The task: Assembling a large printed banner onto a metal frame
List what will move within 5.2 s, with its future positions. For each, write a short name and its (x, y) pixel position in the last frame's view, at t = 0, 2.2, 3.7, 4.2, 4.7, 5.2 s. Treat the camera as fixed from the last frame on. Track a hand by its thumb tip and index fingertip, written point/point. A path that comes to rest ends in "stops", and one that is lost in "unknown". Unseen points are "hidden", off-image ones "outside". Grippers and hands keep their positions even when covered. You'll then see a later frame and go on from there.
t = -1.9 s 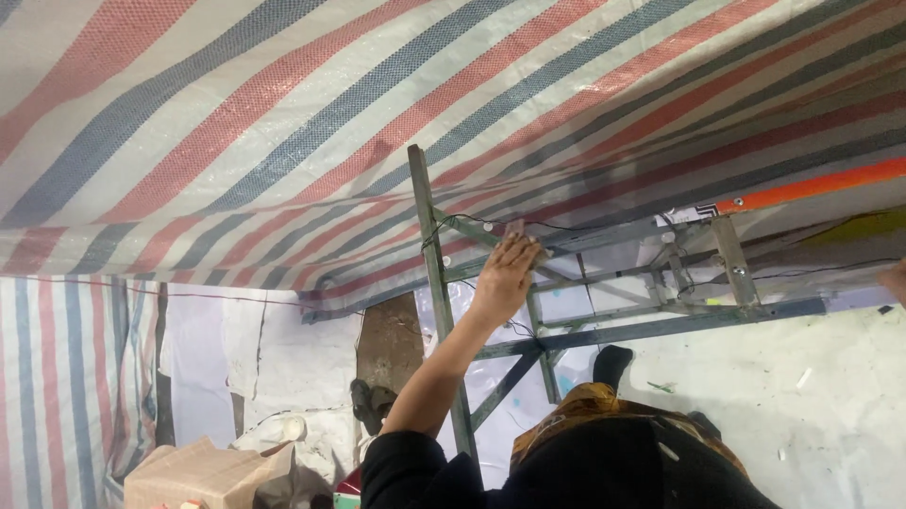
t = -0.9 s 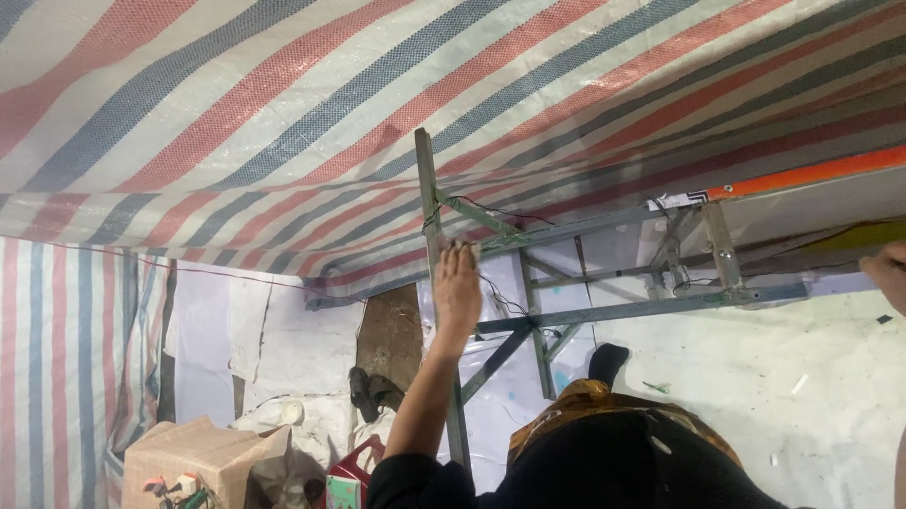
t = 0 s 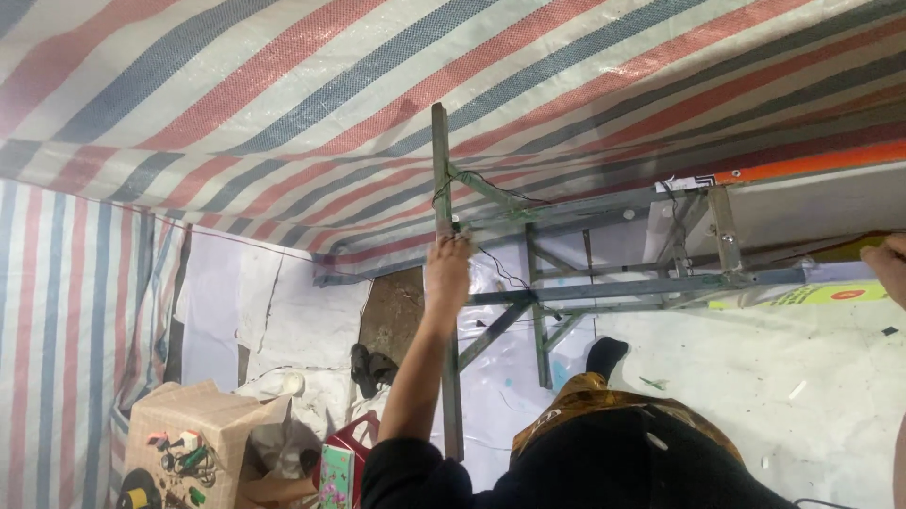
small grey-brown rag: (454, 238) (432, 327) (441, 430) (432, 249) (443, 232) (432, 313)
left hand: (446, 268)/(473, 237) (437, 339)/(427, 333) (452, 452)/(447, 452) (440, 256)/(425, 240) (446, 247)/(442, 242) (441, 323)/(433, 329)
right hand: (861, 248)/(892, 262) (855, 215)/(881, 242) unknown

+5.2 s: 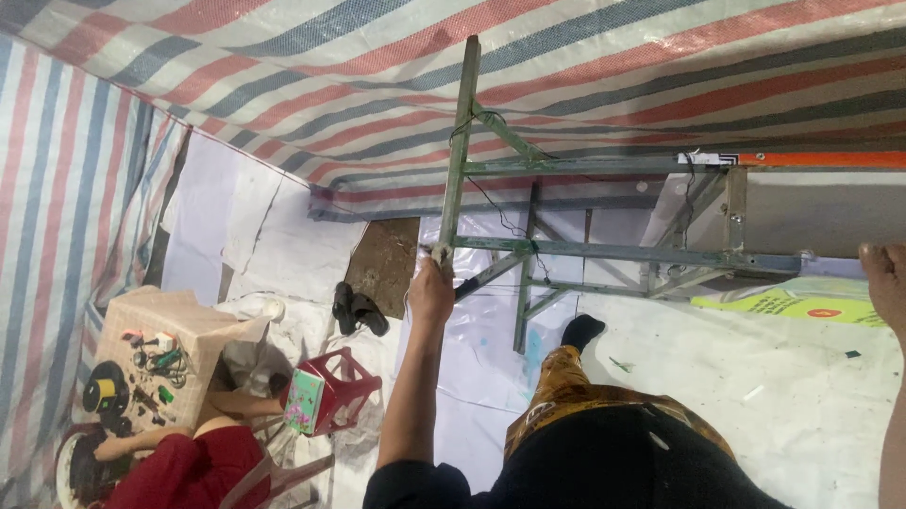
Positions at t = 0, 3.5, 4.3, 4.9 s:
small grey-brown rag: (437, 256) (442, 309) (441, 362) (600, 459)
left hand: (445, 268)/(435, 272) (439, 320)/(439, 307) (436, 369)/(442, 348) (586, 475)/(589, 460)
right hand: (859, 251)/(878, 274) (805, 283)/(812, 279) (607, 467)/(602, 437) (606, 475)/(597, 438)

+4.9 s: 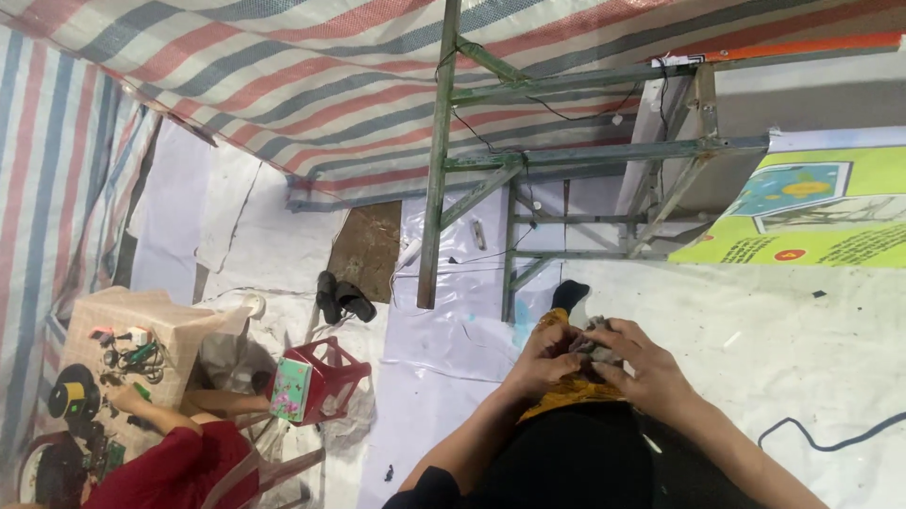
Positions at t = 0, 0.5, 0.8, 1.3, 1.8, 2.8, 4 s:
small grey-brown rag: (595, 348) (637, 399) (618, 413) (660, 412) (723, 418) outside outside
left hand: (583, 358)/(584, 346) (561, 394)/(576, 382) (508, 384)/(502, 375) (521, 381)/(524, 372) (522, 367)/(535, 360) (654, 287)/(656, 282) outside
right hand: (601, 368)/(590, 335) (639, 370)/(633, 387) (610, 422)/(603, 407) (651, 406)/(643, 387) (681, 412)/(724, 383) outside outside

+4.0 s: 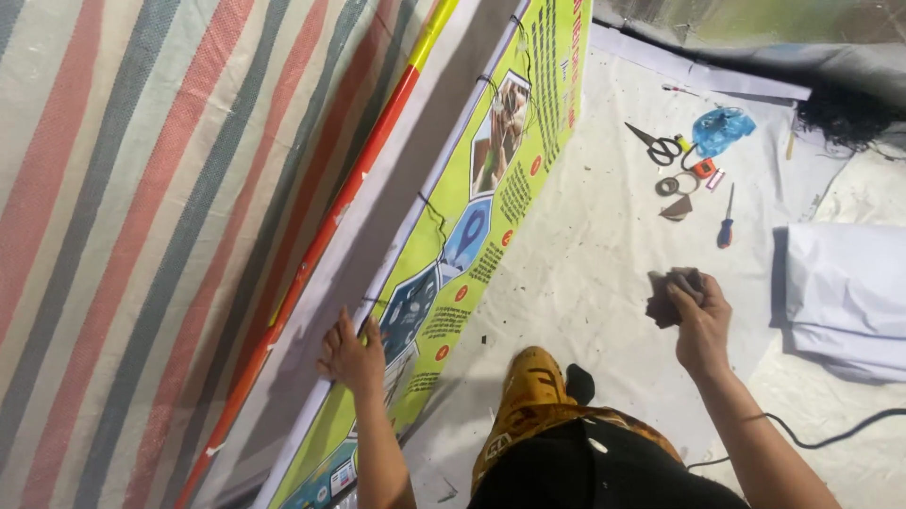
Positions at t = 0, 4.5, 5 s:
small grey-brown rag: (674, 296) (739, 151) (739, 151)
left hand: (369, 319)/(341, 308) (505, 161)/(467, 141) (501, 157)/(463, 139)

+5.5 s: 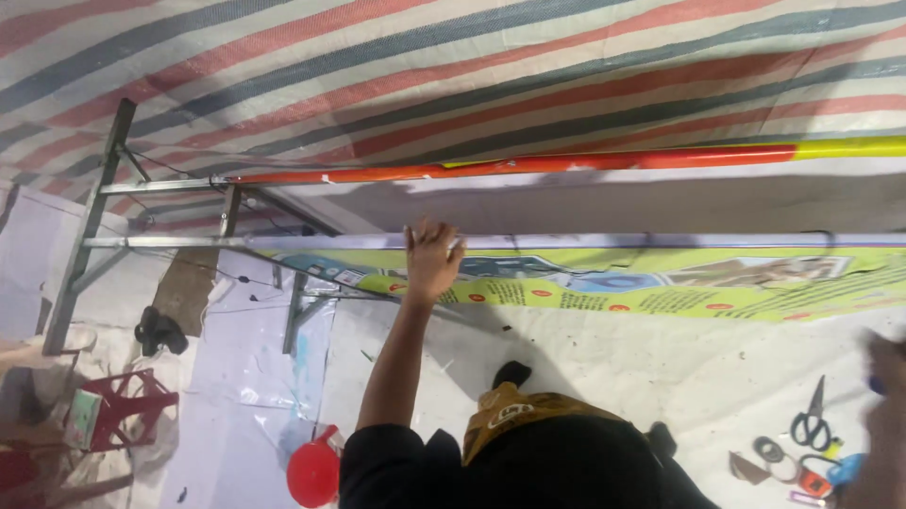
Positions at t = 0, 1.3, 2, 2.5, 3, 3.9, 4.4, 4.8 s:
screwdriver with blue and orange handle: hidden (596, 250) (565, 254) (436, 349) (467, 387) (547, 262) (562, 260) (461, 261)
left hand: (465, 243)/(457, 232) (472, 263)/(463, 240) (470, 262)/(459, 242) (462, 257)/(449, 240) (463, 260)/(450, 243) (451, 269)/(440, 236) (414, 258)/(405, 242) (418, 254)/(401, 244)
right hand: (812, 315)/(855, 303) (587, 263)/(595, 246) (578, 260)/(582, 245) (412, 347)/(430, 280) (343, 437)/(330, 341) (560, 265)/(561, 247) (564, 271)/(561, 230) (468, 269)/(461, 234)

